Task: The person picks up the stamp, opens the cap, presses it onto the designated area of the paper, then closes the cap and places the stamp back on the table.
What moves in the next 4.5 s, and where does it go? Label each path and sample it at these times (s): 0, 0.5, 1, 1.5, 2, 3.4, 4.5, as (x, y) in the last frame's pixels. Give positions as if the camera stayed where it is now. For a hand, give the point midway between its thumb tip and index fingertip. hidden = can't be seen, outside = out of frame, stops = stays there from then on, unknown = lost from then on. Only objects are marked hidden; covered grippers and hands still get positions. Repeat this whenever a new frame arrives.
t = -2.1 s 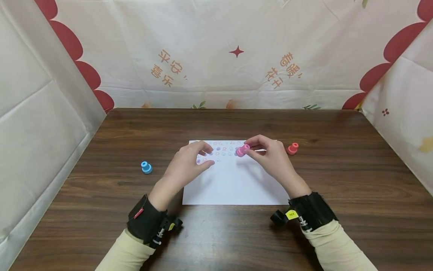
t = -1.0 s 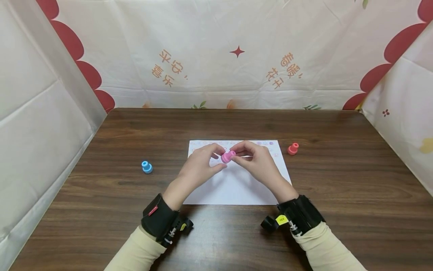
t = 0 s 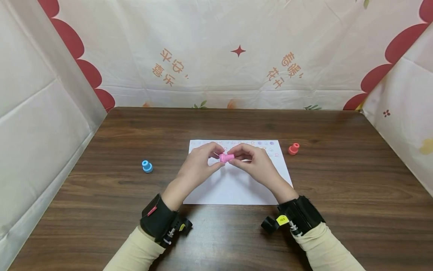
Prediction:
pink stamp: (228, 157) (230, 157) (240, 153) (250, 151) (249, 149) (235, 143) (226, 153)
pink stamp cap: (222, 158) (224, 158) (212, 152) (202, 151) (200, 151) stops
left hand: (232, 158) (232, 159) (220, 153) (210, 153) (208, 153) stops
right hand: (236, 158) (236, 159) (249, 154) (259, 151) (258, 149) (242, 141) (231, 151)

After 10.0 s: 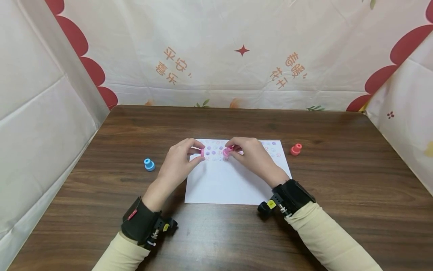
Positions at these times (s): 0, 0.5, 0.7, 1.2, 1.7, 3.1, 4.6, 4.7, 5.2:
pink stamp: (227, 152) (236, 147) (240, 149) (243, 152) (236, 152) (226, 156) stops
pink stamp cap: (202, 152) (203, 152) (203, 152) (205, 153) (209, 153) (219, 156) stops
left hand: (211, 154) (211, 154) (211, 154) (213, 155) (218, 154) (227, 157) stops
right hand: (234, 151) (244, 147) (248, 150) (252, 153) (245, 153) (235, 157) stops

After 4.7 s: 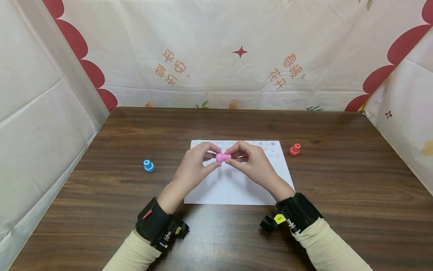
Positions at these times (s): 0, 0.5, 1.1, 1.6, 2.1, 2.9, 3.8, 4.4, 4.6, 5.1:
pink stamp: (225, 157) (225, 157) (215, 149) (200, 142) (178, 142) (138, 140) (133, 161) (136, 167) stops
pink stamp cap: (218, 157) (217, 157) (208, 151) (194, 146) (177, 146) (140, 144) (136, 164) (138, 170) stops
left hand: (228, 158) (228, 158) (219, 152) (205, 147) (185, 145) (146, 142) (144, 163) (147, 168) (147, 168) (145, 165)
right hand: (233, 158) (233, 157) (249, 147) (265, 143) (281, 141) (300, 139) (303, 144) (303, 148) stops

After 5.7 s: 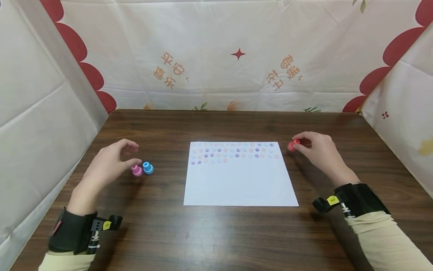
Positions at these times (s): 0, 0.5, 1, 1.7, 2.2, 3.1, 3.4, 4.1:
red stamp: (294, 144) (284, 140) (266, 140) (237, 156) (227, 161) (225, 161) (225, 158) (250, 151)
red stamp cap: (292, 148) (280, 143) (262, 143) (231, 158) (222, 164) (218, 161) (218, 158) (195, 156)
left hand: (146, 154) (171, 146) (199, 147) (216, 157) (222, 163) (227, 161) (227, 160) (205, 157)
right hand: (302, 144) (291, 140) (274, 140) (244, 155) (235, 162) (232, 161) (232, 160) (260, 151)

